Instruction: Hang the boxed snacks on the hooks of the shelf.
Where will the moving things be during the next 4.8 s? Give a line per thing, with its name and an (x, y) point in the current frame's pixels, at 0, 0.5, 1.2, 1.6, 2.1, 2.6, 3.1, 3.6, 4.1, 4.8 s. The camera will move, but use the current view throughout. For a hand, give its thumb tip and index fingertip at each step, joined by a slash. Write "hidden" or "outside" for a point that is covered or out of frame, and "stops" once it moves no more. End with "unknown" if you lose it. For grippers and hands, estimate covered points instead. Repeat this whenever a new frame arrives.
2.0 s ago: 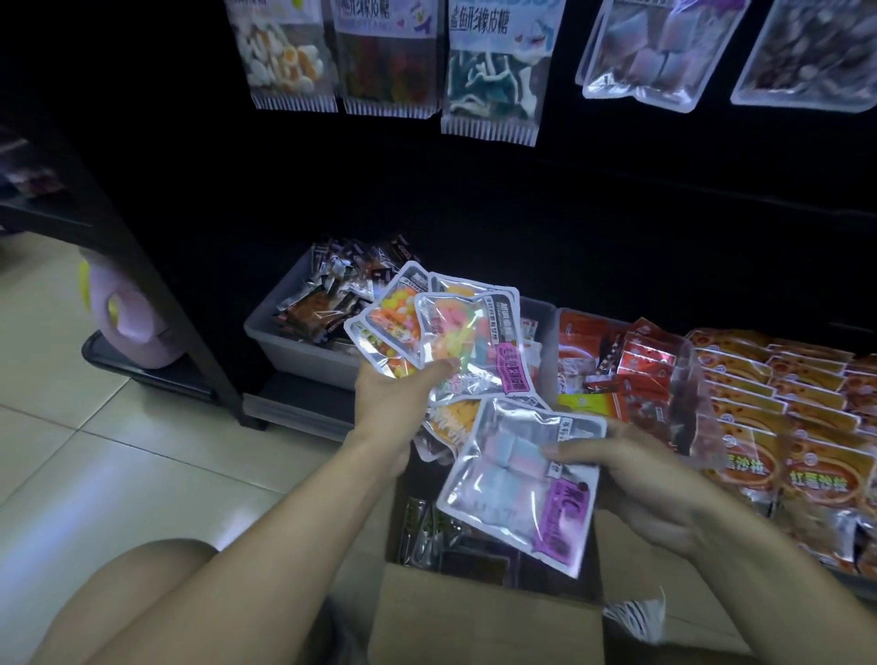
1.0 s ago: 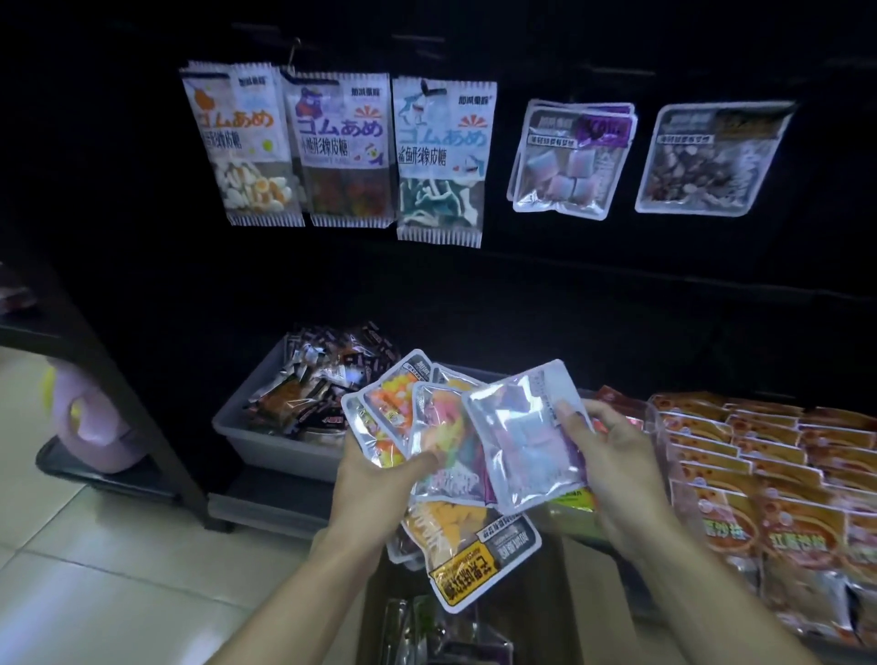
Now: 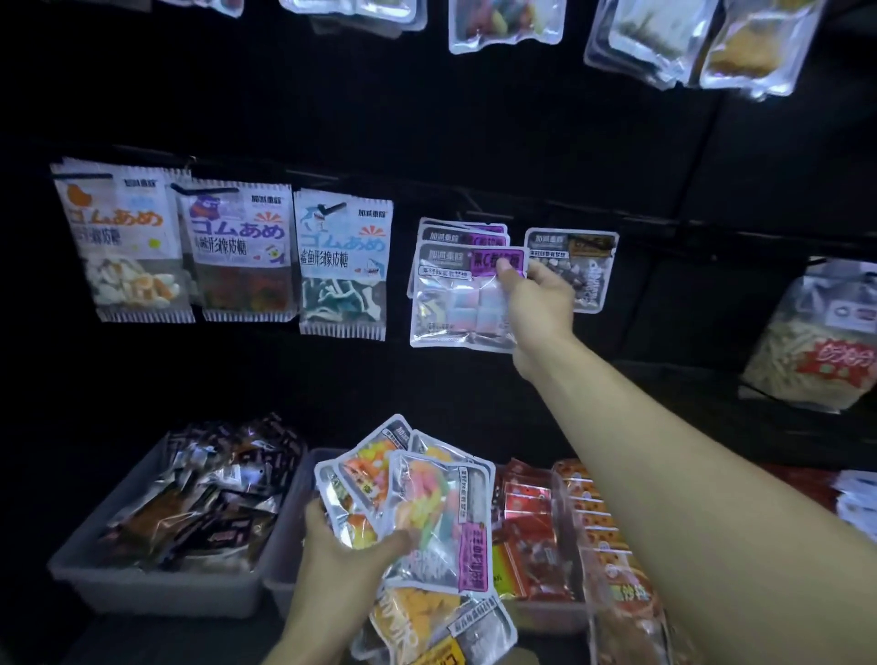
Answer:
purple-label marshmallow packet: (466, 296) (468, 299) (460, 270) stops
pink-label gummy worm packet: (438, 521) (430, 522) (417, 524) (416, 537) (418, 533) (422, 530) (422, 534) (412, 532) (408, 527) (470, 489)
yellow mango candy packet: (438, 447) (431, 448) (420, 450) hidden hidden hidden (436, 604) (420, 597) (410, 598) (397, 539)
yellow mango candy packet: (438, 628) (435, 635) (430, 646) (421, 659) (415, 657) (420, 653) (417, 641) (394, 625) (386, 630) (386, 627)
jelly bean packet: (373, 459) (366, 462) (357, 465) (362, 470) (358, 471) (358, 475) (352, 489) (339, 481) stops
jelly bean packet: (343, 507) (336, 511) (328, 516) (326, 513) (319, 516) (319, 519) (303, 518) (286, 511) (289, 503) (279, 494)
right hand: (500, 264)/(495, 263) (507, 266)/(506, 266) (432, 424)/(448, 404) (428, 527)/(450, 466) (431, 519)/(459, 455) (426, 516)/(437, 479) (420, 519)/(428, 508) (416, 515)/(419, 521) (423, 511)/(419, 517) (473, 468)/(477, 476)

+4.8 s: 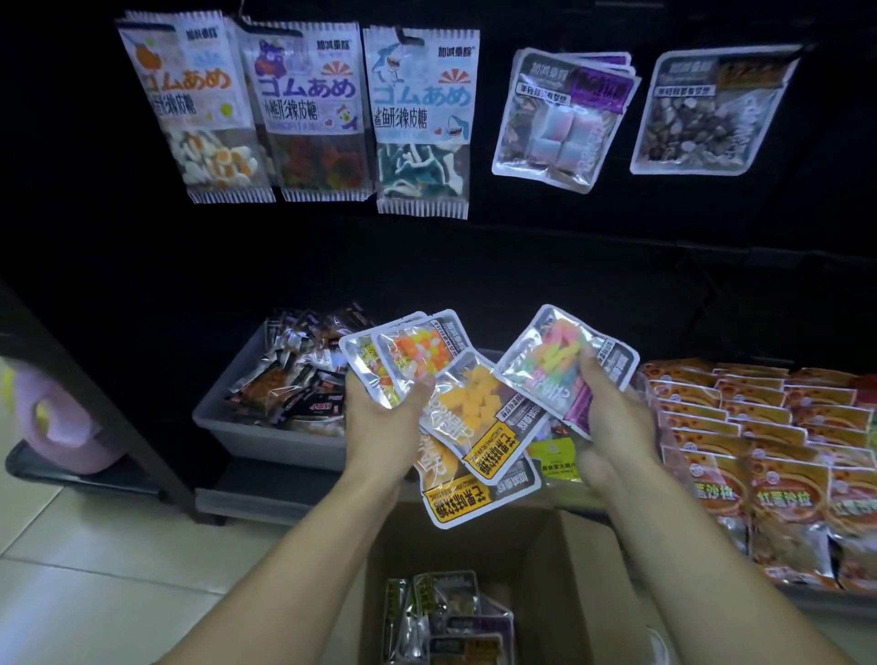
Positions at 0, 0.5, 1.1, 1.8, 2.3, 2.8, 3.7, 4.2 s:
pink-label gummy worm packet: (565, 369) (557, 362) (665, 210) outside outside outside outside outside
yellow mango candy packet: (482, 414) (500, 448) (670, 348) outside outside (655, 29) (591, 156) (474, 419)
yellow mango candy packet: (473, 487) (474, 508) (625, 424) (666, 78) (642, 89) (606, 154) (548, 279) (457, 529)
jelly bean packet: (423, 352) (453, 361) (571, 212) outside outside outside (476, 6) (379, 347)
jelly bean packet: (369, 365) (397, 362) (509, 215) outside outside outside (355, 31) (308, 384)
left hand: (428, 376)/(395, 359) (457, 376)/(384, 331) (596, 226)/(532, 174) outside outside outside (484, 33)/(409, 7) (391, 387)/(340, 374)
right hand: (565, 351)/(567, 362) (574, 359)/(565, 354) (747, 158)/(735, 164) outside outside outside outside (467, 468)/(481, 433)

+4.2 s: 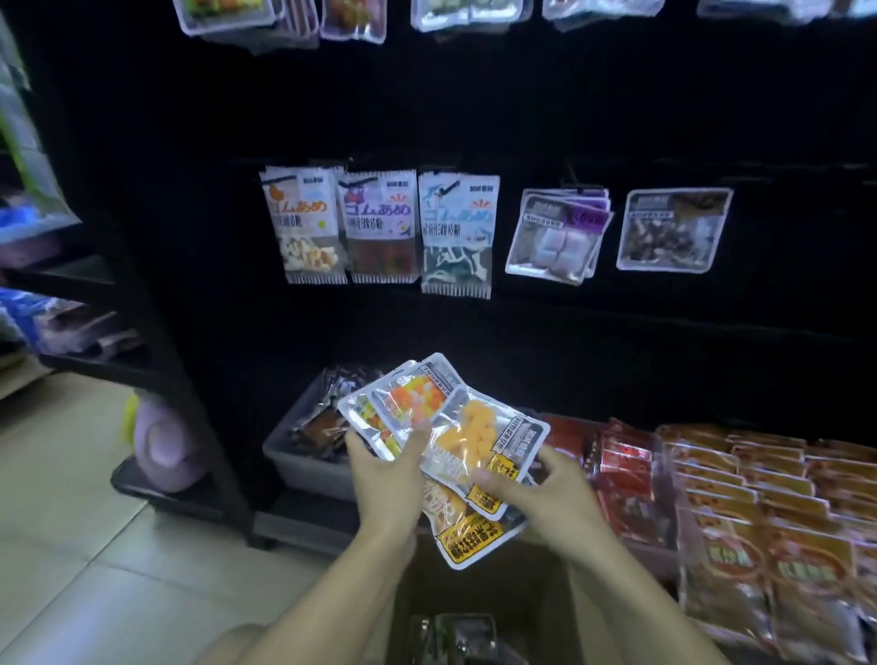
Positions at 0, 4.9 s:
yellow mango candy packet: (482, 447) (760, 238)
yellow mango candy packet: (467, 529) (569, 500)
jelly bean packet: (418, 392) (565, 390)
jelly bean packet: (369, 415) (493, 387)
left hand: (425, 420)/(390, 410) (547, 400)/(513, 383)
right hand: (474, 478)/(487, 457) (571, 411)/(580, 409)

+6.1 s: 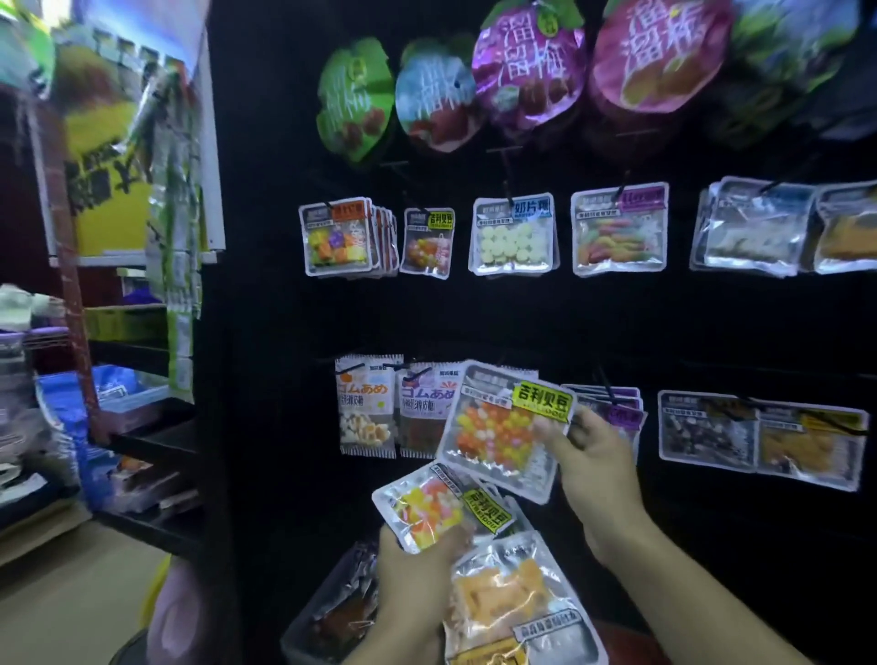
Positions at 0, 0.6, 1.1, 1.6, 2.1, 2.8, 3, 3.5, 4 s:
yellow mango candy packet: (517, 606) (446, 432) (429, 458) (429, 476) (484, 630) outside (563, 636) (575, 647) outside
jelly bean packet: (504, 431) (401, 230) (400, 228) (419, 242) (426, 252) stops
jelly bean packet: (438, 507) (367, 343) (347, 373) (354, 389) (385, 525) (384, 576) (438, 597) (465, 626) (480, 630)
jelly bean packet: hidden hidden hidden hidden hidden (433, 628) outside outside outside
left hand: (481, 530)/(445, 514) (402, 358)/(378, 348) (379, 382)/(361, 377) (383, 400)/(359, 390) (425, 534)/(394, 520) (418, 596)/(386, 577) (468, 627)/(444, 601) (488, 647)/(471, 618) outside/(497, 636)
right hand: (536, 417)/(531, 407) (424, 216)/(426, 217) (430, 219)/(427, 213) (444, 236)/(446, 226) (435, 502)/(445, 477) outside (579, 622)/(568, 624) (577, 604)/(582, 611) (555, 623)/(572, 604)

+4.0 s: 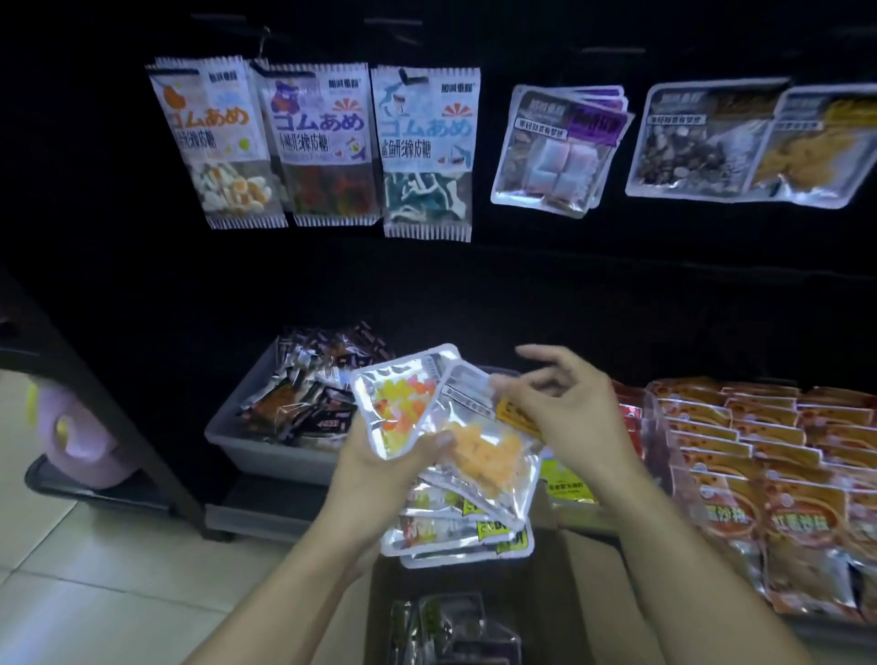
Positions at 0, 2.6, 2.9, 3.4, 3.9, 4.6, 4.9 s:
yellow mango candy packet: (480, 443) (826, 143) stops
jelly bean packet: (401, 398) (630, 300) (539, 338) (536, 355) (511, 334) outside outside
jelly bean packet: (445, 505) (624, 412) (553, 425) (494, 415) (448, 387) (414, 18) outside
jelly bean packet: (452, 535) (629, 459) (553, 467) (523, 454) (496, 435) (443, 156) (480, 13)
jelly bean packet: (469, 555) (643, 485) hidden hidden hidden (451, 188) (493, 54)
left hand: (456, 439)/(423, 400) (629, 354)/(579, 321) (557, 378)/(515, 350) (516, 379)/(454, 329) (478, 358)/(466, 349) outside outside
right hand: (491, 379)/(512, 359) (774, 224)/(781, 225) (565, 371)/(577, 372) (580, 361)/(587, 370) (536, 344)/(535, 352) outside outside

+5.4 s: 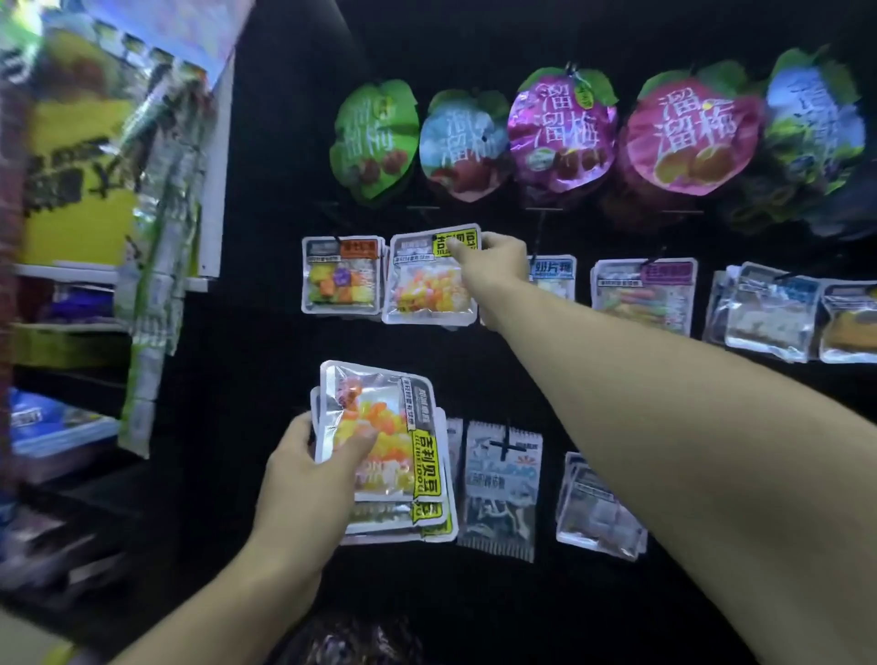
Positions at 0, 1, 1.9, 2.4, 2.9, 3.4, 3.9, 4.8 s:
jelly bean packet: (382, 433) (362, 442) (398, 504) (493, 473) (435, 336) (419, 271) (430, 283) (432, 289)
jelly bean packet: (391, 516) (376, 519) (324, 505) (401, 544) (368, 530) (367, 481) (361, 504) (402, 458)
jelly bean packet: (397, 536) (378, 537) hidden hidden hidden hidden hidden hidden
left hand: (374, 424)/(368, 415) (363, 441)/(361, 424) (399, 505)/(364, 492) (376, 525)/(369, 503) (339, 505)/(329, 480) (345, 458)/(339, 436) (337, 486)/(328, 460) (381, 434)/(353, 408)
right hand: (448, 238)/(450, 258) (455, 252)/(456, 259) (402, 523)/(444, 498) (514, 496)/(520, 485) (460, 317)/(470, 314) (443, 259)/(450, 261) (453, 265)/(468, 263) (439, 403)/(432, 428)

